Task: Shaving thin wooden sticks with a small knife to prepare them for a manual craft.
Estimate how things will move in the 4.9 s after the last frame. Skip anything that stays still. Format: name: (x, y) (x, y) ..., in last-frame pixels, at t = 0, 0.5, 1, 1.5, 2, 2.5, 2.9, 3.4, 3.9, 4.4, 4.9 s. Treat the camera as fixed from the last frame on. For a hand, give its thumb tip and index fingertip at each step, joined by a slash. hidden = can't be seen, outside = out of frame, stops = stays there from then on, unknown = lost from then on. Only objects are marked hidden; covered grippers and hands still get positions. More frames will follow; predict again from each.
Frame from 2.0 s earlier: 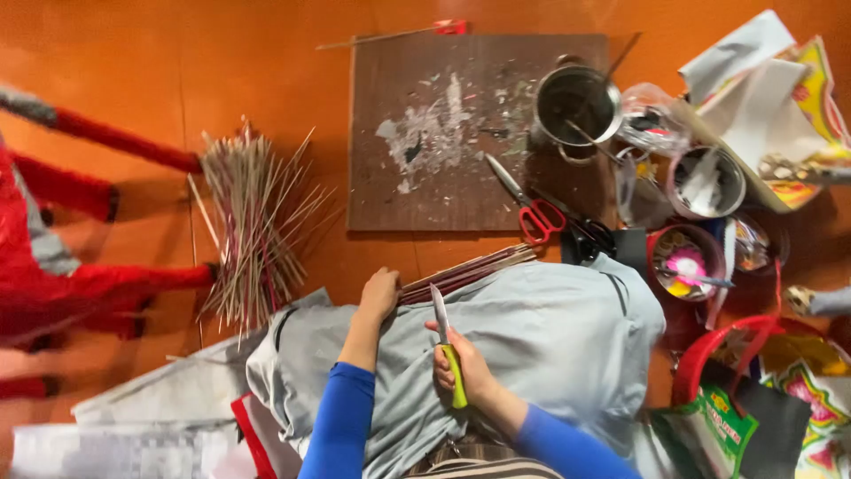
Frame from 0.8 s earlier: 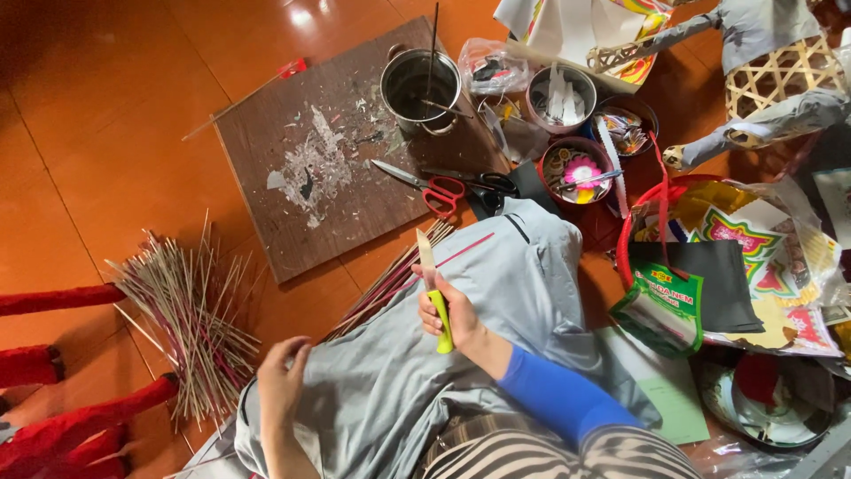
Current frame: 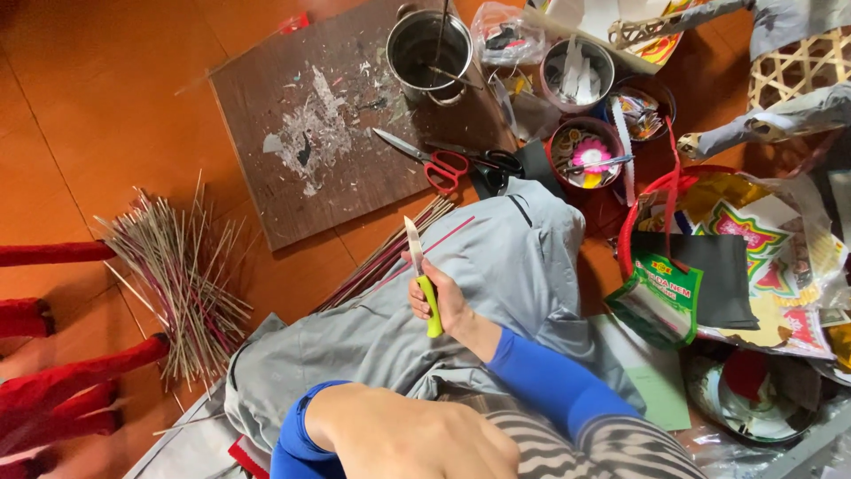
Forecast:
left hand: outside/(425, 474) outside/(422, 470) outside/(417, 469) outside/(407, 467) outside/(408, 467) outside/(401, 463) outside/(389, 465) outside/(372, 458) (417, 386)/(416, 391) (375, 315)/(379, 305) (362, 302)/(377, 302)

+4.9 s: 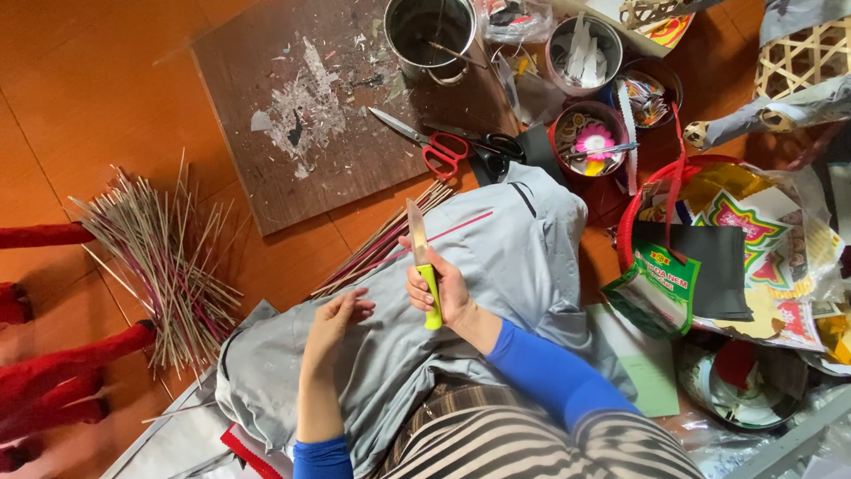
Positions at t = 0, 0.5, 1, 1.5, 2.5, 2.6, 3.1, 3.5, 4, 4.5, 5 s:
small knife with yellow-green handle: (424, 263) (416, 267) (411, 273) (396, 281) (351, 287) (352, 286) (356, 282) (355, 283) (356, 282) (355, 284) (350, 285)
thin red-dyed wooden stick: (420, 245) (374, 261) (256, 255) hidden hidden hidden hidden hidden hidden hidden hidden
left hand: (352, 295)/(367, 294) (286, 284)/(295, 270) (221, 296)/(221, 283) (323, 263)/(320, 246) (327, 272)/(318, 261) (323, 275)/(316, 260) (326, 275)/(320, 260) (327, 273)/(320, 258) (327, 274)/(322, 256) (328, 279)/(327, 259) (331, 279)/(330, 256)
right hand: (431, 246)/(403, 239) (419, 250)/(392, 244) (416, 256)/(382, 257) (403, 268)/(375, 261) (359, 277)/(332, 271) (361, 276)/(338, 274) (361, 275)/(335, 266) (359, 277)/(332, 262) (358, 278)/(332, 261) (357, 275)/(332, 268) (352, 273)/(335, 273)

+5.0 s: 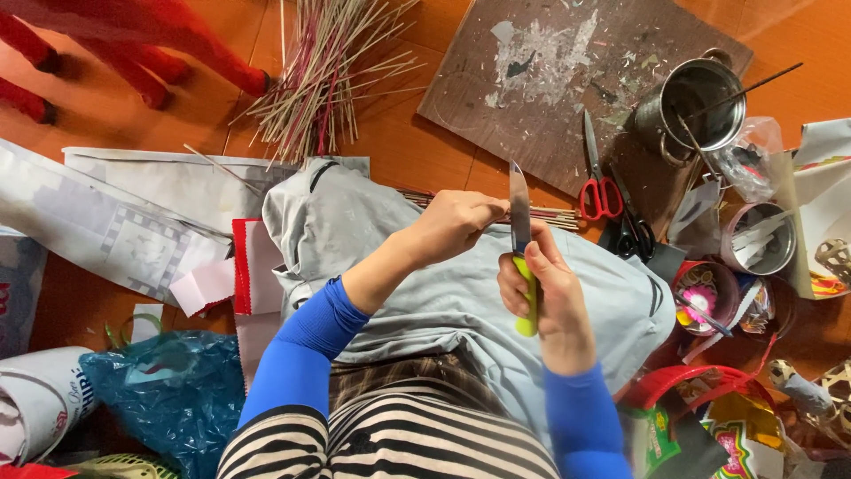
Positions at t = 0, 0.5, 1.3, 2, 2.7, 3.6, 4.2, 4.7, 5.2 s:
small knife with yellow-green handle: (521, 249) (519, 227) (500, 204) (482, 206) (528, 274) (504, 277) (521, 279) (510, 278) (508, 277)
thin red-dyed wooden stick: hidden hidden (481, 179) (470, 179) (489, 237) (495, 253) (521, 261) (542, 270) (556, 269)
left hand: (483, 220)/(511, 207) (500, 209)/(509, 199) (483, 180)/(489, 182) (475, 178)/(484, 183) (521, 252)/(517, 252) (500, 257)/(492, 266) (501, 266)/(505, 261) stops
right hand: (537, 244)/(517, 227) (530, 225)/(519, 200) (504, 205)/(499, 167) (486, 206)/(483, 171) (544, 279)/(510, 251) (526, 271)/(497, 258) (541, 273)/(515, 242) (537, 275)/(510, 248) (530, 277)/(504, 252)

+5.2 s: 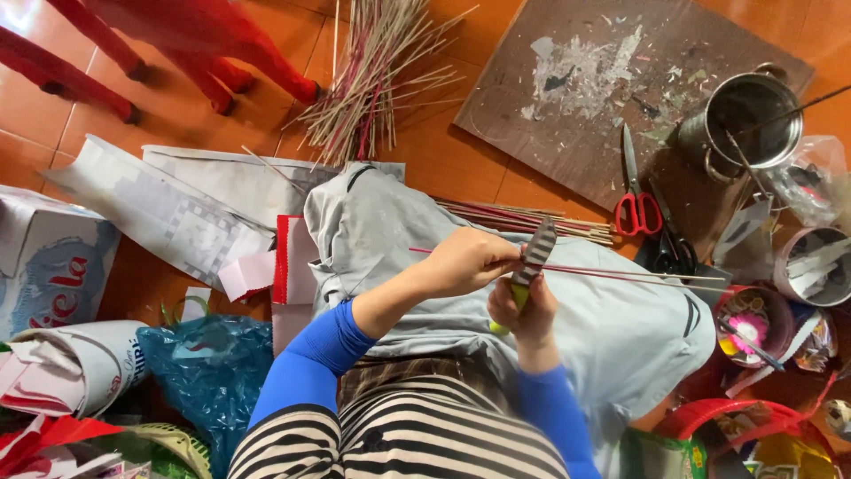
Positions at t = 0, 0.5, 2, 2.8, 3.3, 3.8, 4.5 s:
small knife with yellow-green handle: (524, 277) (518, 278) (496, 265) (487, 265) (530, 263) (542, 267) (602, 265)
thin red-dyed wooden stick: (569, 269) (583, 274) (654, 237) (401, 91) hidden hidden hidden
left hand: (517, 269)/(518, 263) (516, 268)/(516, 263) (522, 254)/(526, 227) (400, 121)/(402, 106) (437, 166)/(434, 161) (498, 215)/(498, 215) (495, 203)/(502, 199)
right hand: (546, 278)/(521, 253) (541, 279)/(515, 249) (515, 257)/(495, 263) (498, 253)/(474, 244) (546, 252)/(522, 239) (560, 259)/(539, 247) (625, 265)/(609, 235)

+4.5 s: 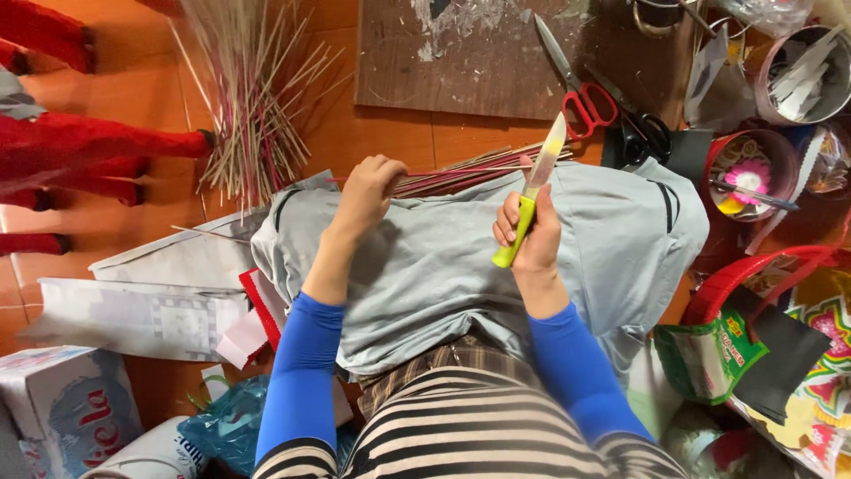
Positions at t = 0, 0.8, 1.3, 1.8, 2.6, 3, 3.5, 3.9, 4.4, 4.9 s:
small knife with yellow-green handle: (529, 193) (527, 190) (500, 197) (427, 238) (409, 242) (412, 240) (412, 237) (412, 235) (410, 230) (400, 211)
thin red-dyed wooden stick: (445, 172) (388, 166) (349, 178) (392, 210) hidden hidden hidden hidden hidden hidden
left hand: (400, 178)/(404, 170) (316, 168)/(315, 157) (323, 172)/(325, 164) (387, 217)/(391, 206) (391, 217)/(391, 206) (391, 220)/(393, 206) (393, 214)/(394, 201) (392, 212)/(394, 197) (398, 212)/(397, 195) (403, 195)/(409, 184)
right hand: (551, 184)/(525, 158) (550, 177)/(519, 156) (516, 181)/(487, 172) (436, 238)/(411, 204) (412, 246)/(393, 205) (415, 246)/(395, 218) (419, 241)/(393, 211) (417, 239)/(396, 209) (417, 232)/(404, 215) (406, 209)/(395, 192)

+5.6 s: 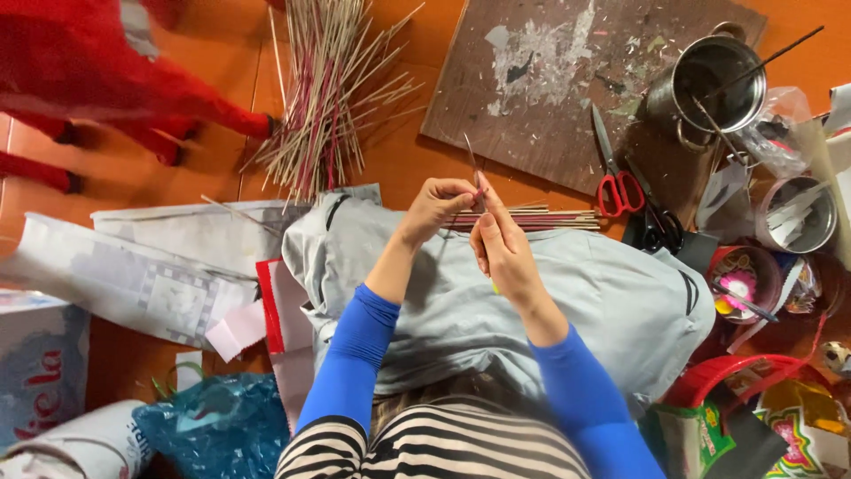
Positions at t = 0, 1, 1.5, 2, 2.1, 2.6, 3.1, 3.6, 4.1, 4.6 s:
small knife with yellow-green handle: (483, 213) (480, 243) (469, 226) (494, 244) (494, 247) (490, 252) (490, 250) (479, 246) (470, 242) (480, 242)
thin red-dyed wooden stick: (465, 208) (441, 186) (435, 185) (490, 198) (495, 210) (497, 215) (502, 213) (493, 204) (492, 199) (492, 191)
left hand: (472, 197)/(480, 198) (456, 194)/(467, 198) (452, 199)/(461, 198) (455, 206)/(463, 207) (460, 208)/(466, 212) (467, 215)/(472, 220) (467, 215)/(473, 219) (454, 212)/(460, 217) (449, 207)/(454, 213) (448, 208)/(455, 210)
right hand: (484, 213)/(480, 175) (472, 221)/(469, 191) (467, 223)/(465, 193) (507, 234)/(489, 206) (508, 239)/(492, 214) (499, 242)/(483, 219) (502, 241)/(487, 217) (489, 236)/(474, 213) (482, 228)/(465, 209) (493, 232)/(474, 209)

